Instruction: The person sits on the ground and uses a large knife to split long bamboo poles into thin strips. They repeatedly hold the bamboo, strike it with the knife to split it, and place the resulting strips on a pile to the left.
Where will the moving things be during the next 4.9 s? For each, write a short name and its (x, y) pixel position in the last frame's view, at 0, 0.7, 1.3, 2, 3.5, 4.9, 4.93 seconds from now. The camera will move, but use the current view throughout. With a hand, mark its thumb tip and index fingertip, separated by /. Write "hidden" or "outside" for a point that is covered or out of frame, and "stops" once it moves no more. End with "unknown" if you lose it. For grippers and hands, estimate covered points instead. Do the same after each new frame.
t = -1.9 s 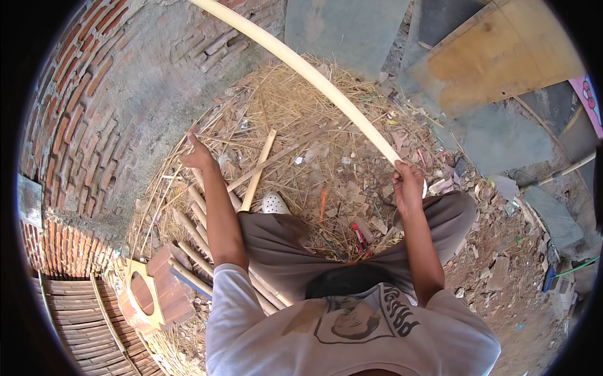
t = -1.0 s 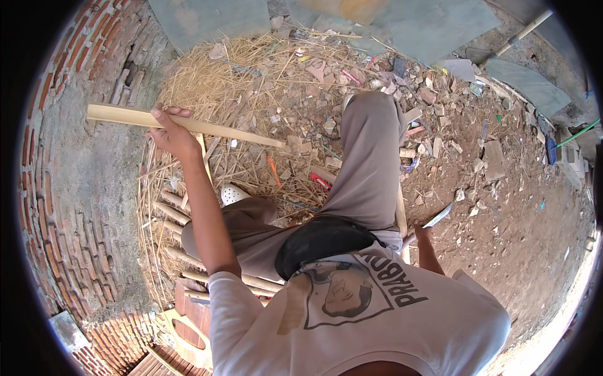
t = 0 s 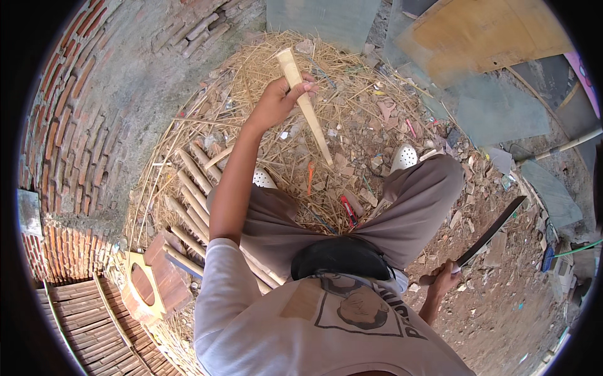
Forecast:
large machete knife: (479, 244) (341, 94) (346, 101) (340, 103) (345, 104) (370, 102) (372, 101)
left hand: (307, 86)/(312, 81) (317, 94)/(316, 97) (323, 96)/(318, 95) (322, 97)/(318, 95) (325, 101)/(317, 96) unknown
right hand: (449, 260)/(448, 262) (354, 184)/(364, 173) (358, 188)/(370, 177) (357, 188)/(370, 171) (363, 190)/(373, 172) (408, 187)/(415, 170) (410, 187)/(417, 169)

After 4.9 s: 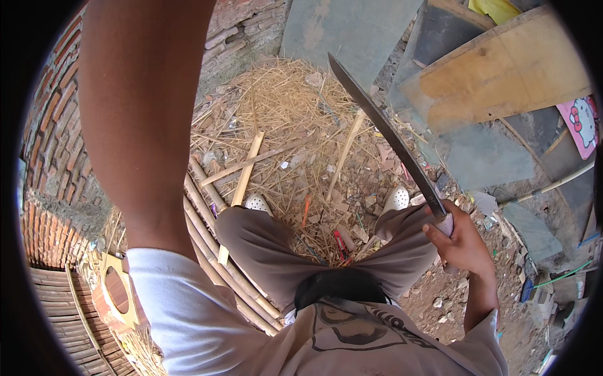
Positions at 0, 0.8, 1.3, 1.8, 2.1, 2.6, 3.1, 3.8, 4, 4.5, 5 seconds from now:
large machete knife: (401, 153) (417, 154) (416, 158) (420, 165) (393, 157) (384, 170) (372, 152) (360, 160) (362, 164) (367, 174) (354, 175)
pale bamboo slat: (345, 151) (357, 156) (350, 159) (360, 158) (350, 153) (340, 156) (338, 146) (326, 154) (329, 157) (333, 162) (336, 161)
left hand: (555, 67)/outside (536, 101)/(485, 13) (501, 113)/(470, 30) (466, 9)/outside (349, 104)/(361, 53) (314, 125)/(327, 108) (327, 148)/(294, 98) (330, 144)/(331, 133) (332, 146)/(335, 136) (335, 150)/(340, 144) (343, 153)/(347, 145)
right hand: (425, 228)/(429, 214) (440, 235)/(442, 220) (443, 234)/(444, 220) (440, 234)/(443, 222) (431, 231)/(434, 214) (433, 231)/(433, 213) (416, 216)/(417, 200) (392, 226)/(398, 205) (388, 235)/(396, 214) (384, 250)/(389, 237) (370, 244)/(378, 227)

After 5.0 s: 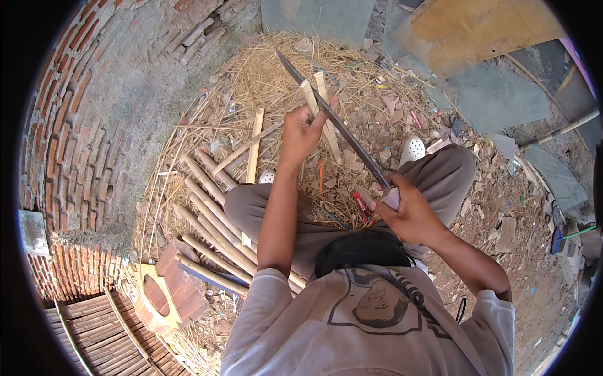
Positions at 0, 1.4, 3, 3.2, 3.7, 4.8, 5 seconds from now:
large machete knife: (345, 133) (333, 152) (334, 147) (335, 149) (338, 159) (343, 169) (344, 168)
pale bamboo slat: (325, 122) (309, 130) (313, 108) (311, 108) (308, 113) (312, 118) (316, 118)
left hand: (330, 111)/(333, 102) (301, 115)/(301, 104) (304, 75)/(301, 68) (302, 74)/(298, 67) (299, 80)/(296, 65) (306, 100)/(304, 88) (308, 102)/(307, 92)
right hand: (376, 204)/(383, 185) (376, 195)/(381, 179) (345, 185)/(351, 174) (345, 186)/(350, 175) (346, 188)/(351, 177) (349, 192)/(354, 185) (349, 190)/(353, 183)

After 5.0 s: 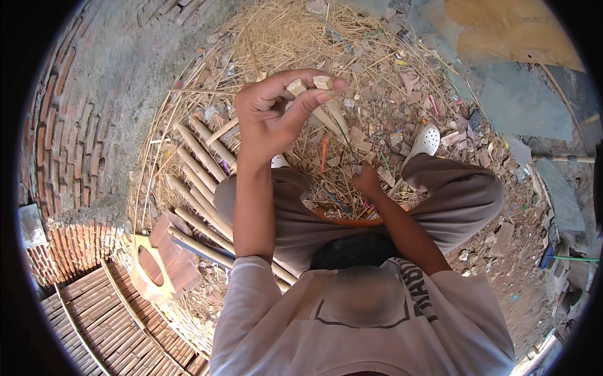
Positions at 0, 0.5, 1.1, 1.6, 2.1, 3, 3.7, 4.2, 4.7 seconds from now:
large machete knife: (350, 148) (347, 136) (349, 148) (346, 139) (347, 152) (352, 153) (364, 152) (365, 155) (369, 157)
pale bamboo slat: (330, 115) (332, 107) (321, 107) (324, 108) (308, 107) (263, 77) (164, 148) (191, 179) (218, 188)
left hand: (320, 91)/(321, 77) (325, 75)/(325, 62) (312, 76)/(312, 62) (314, 79)/(314, 63) (298, 76)/(295, 58) (150, 25)/(153, 17) (132, 261)/(131, 253) (175, 273)/(173, 267) (201, 263)/(202, 260)
right hand: (353, 173)/(358, 165) (351, 171)/(353, 171) (352, 171)/(354, 167) (349, 170)/(351, 169) (349, 170)/(355, 167) (370, 176)/(374, 171) (397, 176)/(399, 168) (400, 175)/(405, 173) (405, 172)/(409, 171)

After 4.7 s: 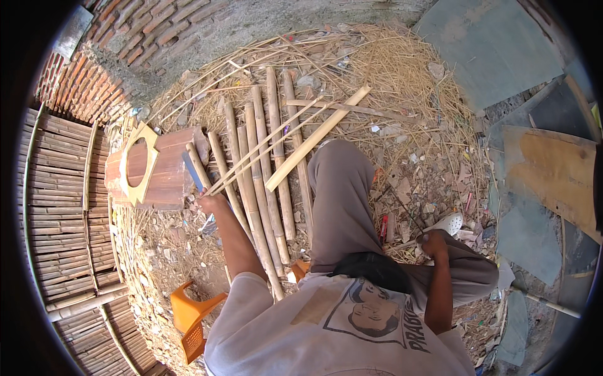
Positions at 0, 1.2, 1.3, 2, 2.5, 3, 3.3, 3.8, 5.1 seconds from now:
large machete knife: (405, 209) (402, 211) (405, 212) (401, 219) (399, 218) (408, 221) (415, 234) hidden (503, 179)
pale bamboo slat: (266, 146) (250, 135) (256, 128) (247, 212) (259, 185) (259, 185) (259, 185) (259, 185) hidden
brownish bamboo slat: (349, 108) (349, 108) (349, 108) (349, 108) (349, 108) (349, 108) (349, 102) (376, 41) (485, 160)
left hand: (199, 197)/(202, 194) (196, 211)/(196, 208) (200, 202)/(200, 200) (241, 286)/(247, 285) (259, 291)/(258, 305) (313, 123)/(312, 123) (318, 107)/(318, 112) (346, 36)/(350, 37) (486, 136)/(483, 144)
right hand: (425, 237)/(428, 238) (423, 238)/(422, 237) (424, 240)/(423, 239) (419, 245)/(421, 241) (418, 243)/(420, 238) (422, 247)/(426, 244) (422, 253)/(426, 244) (422, 248)/(425, 242) (461, 249)/(473, 239)

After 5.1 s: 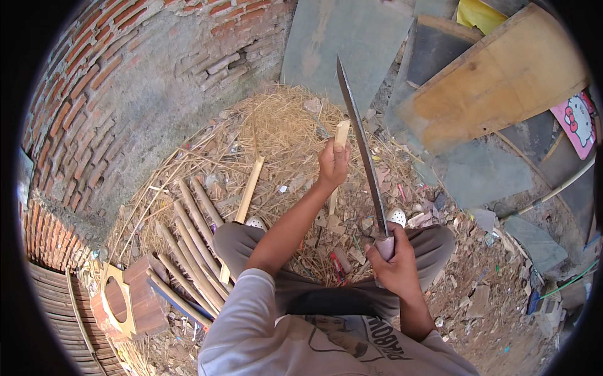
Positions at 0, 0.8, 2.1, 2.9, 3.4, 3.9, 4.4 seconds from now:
large machete knife: (369, 164) (358, 165) (379, 140) (358, 160) (387, 133) (360, 168) (364, 152)
left hand: (339, 142)/(347, 147) (329, 144)/(340, 147) (339, 154)/(343, 159) stops

